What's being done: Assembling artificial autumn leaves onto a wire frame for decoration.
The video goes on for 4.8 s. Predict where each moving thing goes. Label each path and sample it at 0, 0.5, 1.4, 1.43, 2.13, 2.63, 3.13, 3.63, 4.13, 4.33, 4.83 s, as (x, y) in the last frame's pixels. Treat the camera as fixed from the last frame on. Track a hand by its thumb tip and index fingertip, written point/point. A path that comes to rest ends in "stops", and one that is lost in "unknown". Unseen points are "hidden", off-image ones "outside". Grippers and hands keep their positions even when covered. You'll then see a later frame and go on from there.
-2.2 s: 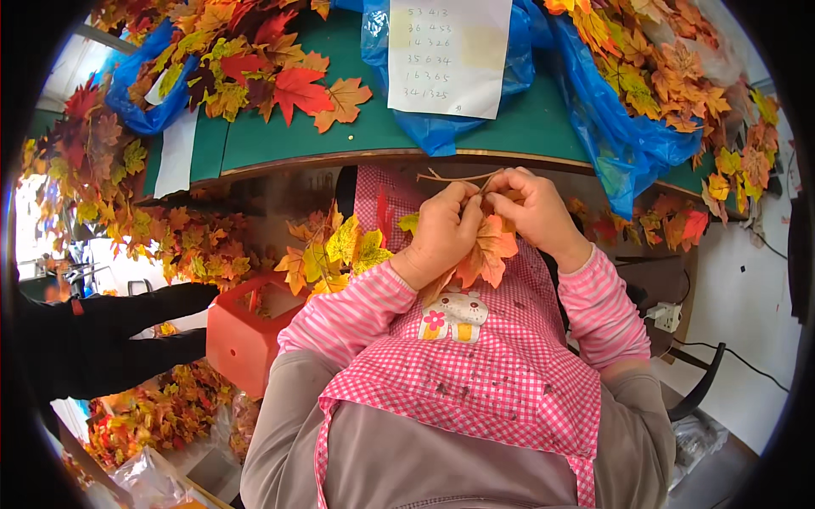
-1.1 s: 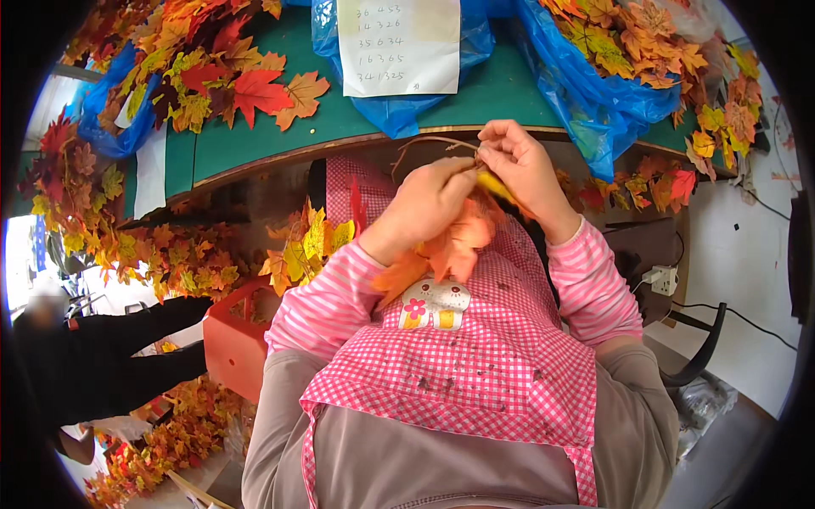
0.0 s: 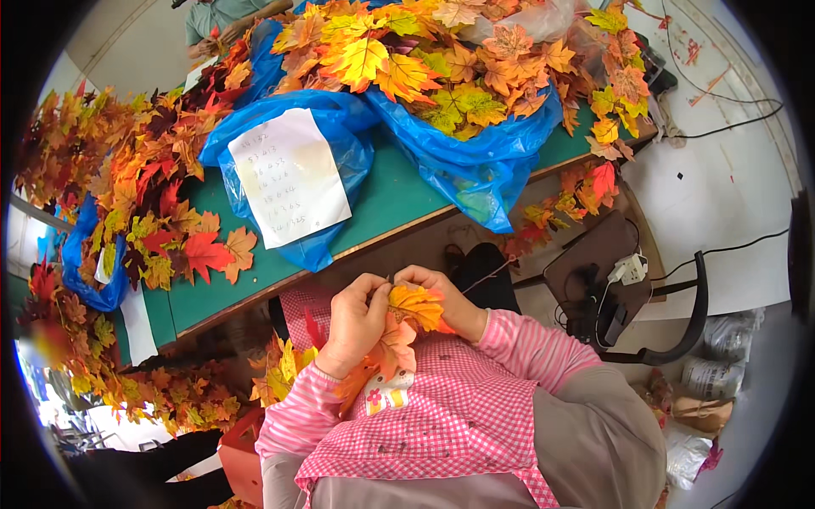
yellow-green leaf sprig: hidden hidden (510, 56) (510, 56) (405, 274) (408, 324) (395, 285) stops
left hand: (387, 289)/(386, 289) (393, 302)/(392, 299) (391, 307)/(389, 308) (393, 307)/(390, 308) (377, 295)/(377, 292) (377, 293)/(376, 287) (374, 295)/(375, 295) stops
right hand: (399, 290)/(395, 293) (436, 135)/(435, 138) (520, 28)/(517, 30) (518, 30)/(514, 32) (371, 258)/(369, 254) (371, 285)/(364, 279) (382, 268)/(371, 269) (386, 272)/(379, 272) stops

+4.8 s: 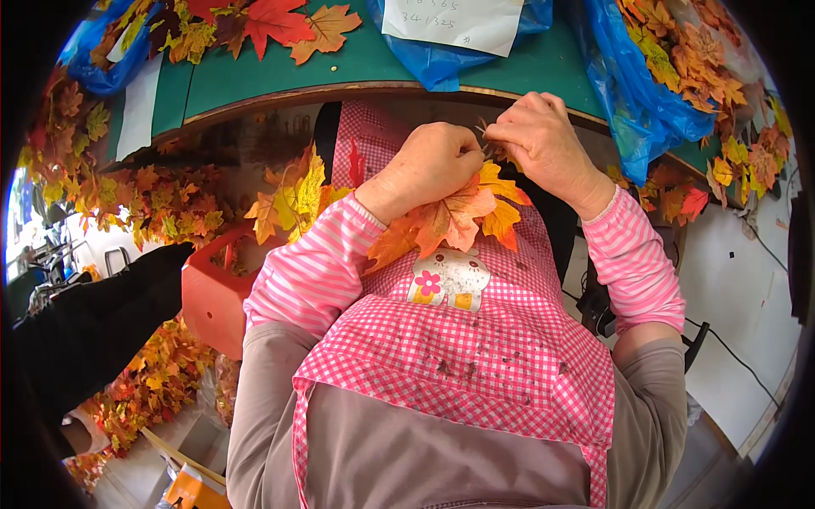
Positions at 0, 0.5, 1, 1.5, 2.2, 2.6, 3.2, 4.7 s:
brown wire branch with autumn leaves: (450, 213) (452, 216) (451, 217) (444, 234) (453, 240) (452, 236) (460, 235) (450, 218)
yellow-green leaf sprig: (504, 153) (502, 168) (511, 177) (506, 213) (509, 220) (510, 215) (520, 207) (503, 179)
left hand: (474, 155)/(470, 153) (474, 159)/(470, 156) (474, 160)/(471, 157) (460, 191)/(460, 188) (466, 199)/(461, 195) unknown
right hand: (502, 139)/(494, 135) (497, 152)/(487, 146) (495, 156)/(488, 148) (483, 188)/(477, 178) (481, 197)/(475, 187) (480, 189)/(477, 184) (497, 166)/(487, 158) (506, 154)/(505, 148)

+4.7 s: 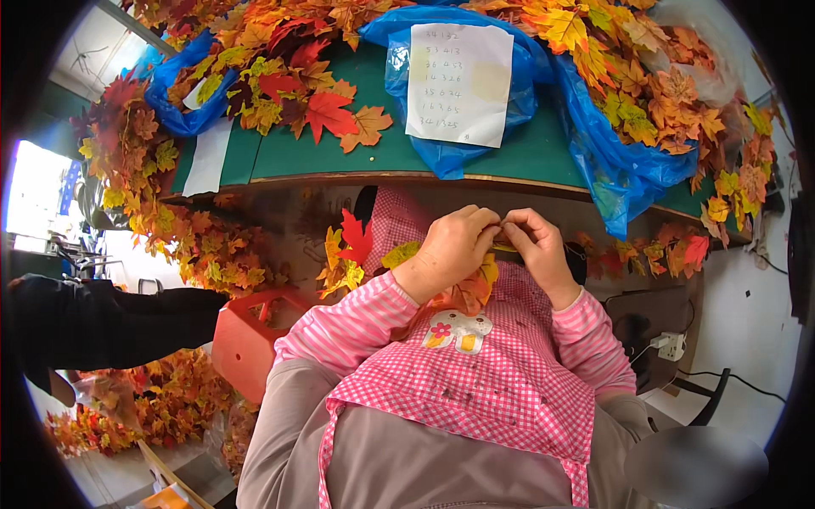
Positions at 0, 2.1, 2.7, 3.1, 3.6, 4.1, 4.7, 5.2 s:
brown wire branch with autumn leaves: (458, 282) (463, 283) (457, 274) (465, 276) (453, 272) (449, 264) (463, 278) (459, 280)
yellow-green leaf sprig: (502, 249) (511, 270) (505, 271) (509, 270) (497, 265) (499, 235) (503, 269) (498, 261)
yellow-orange maple leaf sprig: (560, 25) (560, 25) (560, 25) (560, 25) (561, 33) (628, 54) (518, 258) (519, 257)
left hand: (493, 230)/(496, 220) (505, 245)/(502, 240) (493, 250)/(491, 245) (498, 248)/(496, 244) (484, 243)/(484, 239) (475, 215)/(476, 210) (491, 238)/(491, 234) (485, 234)/(487, 228)

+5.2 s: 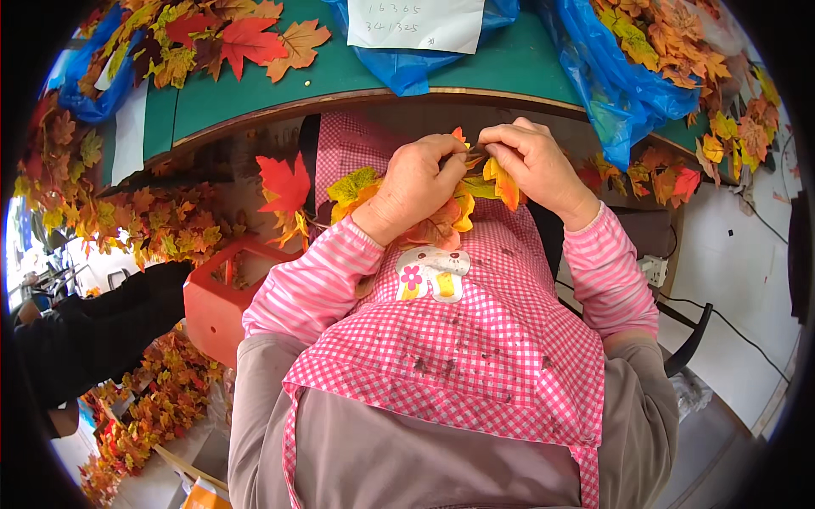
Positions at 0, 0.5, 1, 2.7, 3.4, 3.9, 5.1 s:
brown wire branch with autumn leaves: (433, 214) (434, 212) (435, 215) (432, 217) (420, 209) (429, 200) (424, 186)
yellow-orange maple leaf sprig: (502, 182) (504, 182) (502, 181) (497, 190) (474, 187) (475, 179) (468, 184)
left hand: (460, 158)/(460, 149) (461, 160)/(460, 154) (460, 166)/(459, 163) (451, 166)/(449, 161) (453, 159)/(443, 155) (469, 149)/(467, 132) (464, 147)/(464, 143)
right hand: (494, 148)/(486, 140) (492, 150)/(479, 142) (484, 155)/(476, 151) (460, 165)/(455, 158) (496, 154)/(490, 143) (507, 139)/(503, 134) (531, 109)/(527, 106)

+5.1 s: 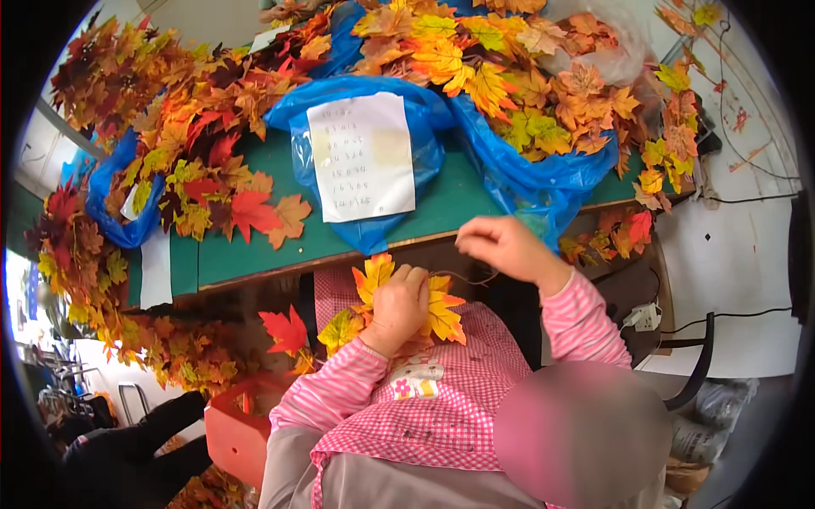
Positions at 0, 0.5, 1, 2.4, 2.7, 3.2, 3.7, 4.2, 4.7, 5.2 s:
small yellow leaf sprig: hidden (485, 23) outside (460, 20) (460, 20) hidden hidden hidden hidden hidden
red and maroon leaf sprig: hidden hidden hidden (484, 63) (474, 61) (460, 26) (498, 131) (477, 296) stops
left hand: (426, 281)/(426, 278) (426, 297)/(426, 293) (417, 292)/(419, 286) (423, 296)/(424, 290) (423, 299)/(423, 291) (422, 297)/(424, 290) (421, 293)/(423, 288) (420, 276)/(421, 270) stops
right hand: (464, 239)/(462, 237) (483, 41)/(484, 41) (475, 8)/(478, 8) (508, 68)/(512, 65) (482, 43)/(485, 41) outside/(473, 5) (518, 70)/(503, 69) (444, 262)/(438, 257) (439, 259)/(436, 254) (436, 260)/(433, 257)

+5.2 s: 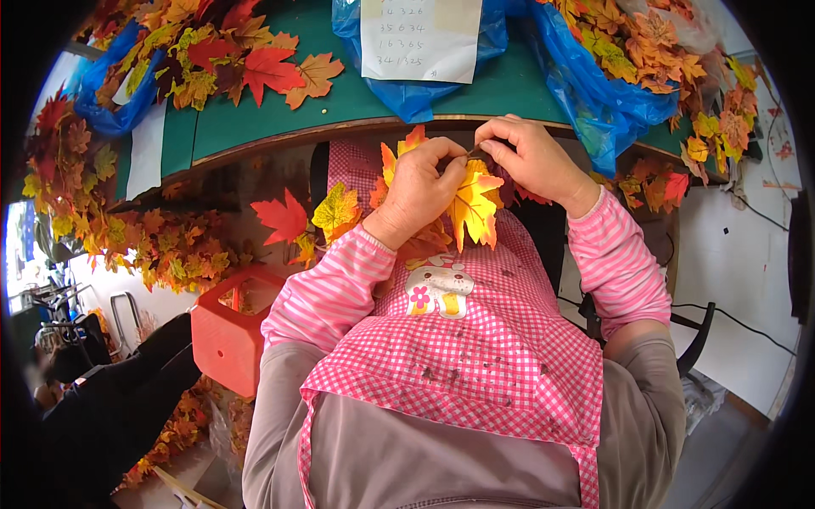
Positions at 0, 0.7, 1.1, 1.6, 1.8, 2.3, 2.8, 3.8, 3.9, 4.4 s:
brown wire branch with autumn leaves: (418, 206) (416, 203) (409, 208) (422, 202) (431, 197) (430, 209) (415, 209) (421, 203) (418, 203) (413, 202)
yellow-orange maple leaf sprig: (474, 201) (476, 202) (456, 205) (442, 217) (452, 217) (443, 239) (451, 249) (444, 247) (441, 247) (454, 246)
red and maroon leaf sprig: (522, 192) (495, 203) (480, 210) (512, 175) (516, 180) (505, 197) (511, 225) (502, 222) (501, 222) (508, 218)
yellow-green veined leaf sprig: hidden hidden hidden hidden hidden (611, 47) (608, 37) (593, 53) (592, 52) (607, 16)
left hand: (461, 160)/(461, 156) (454, 162)/(453, 159) (460, 151)/(461, 167) (466, 152)/(462, 148) (487, 150)/(482, 138) (488, 176)/(486, 174) (489, 197)/(487, 190) (485, 197)/(483, 191) (482, 198)/(480, 192) (489, 192)/(487, 186)
right hand: (487, 144)/(483, 141) (472, 156)/(467, 150) (474, 174)/(472, 163) (518, 135)/(506, 125) (522, 140)/(515, 126) (599, 81)/(598, 76) (628, 34)/(618, 28) (602, 53)/(602, 47) (603, 51)/(603, 47) (637, 30)/(632, 26)

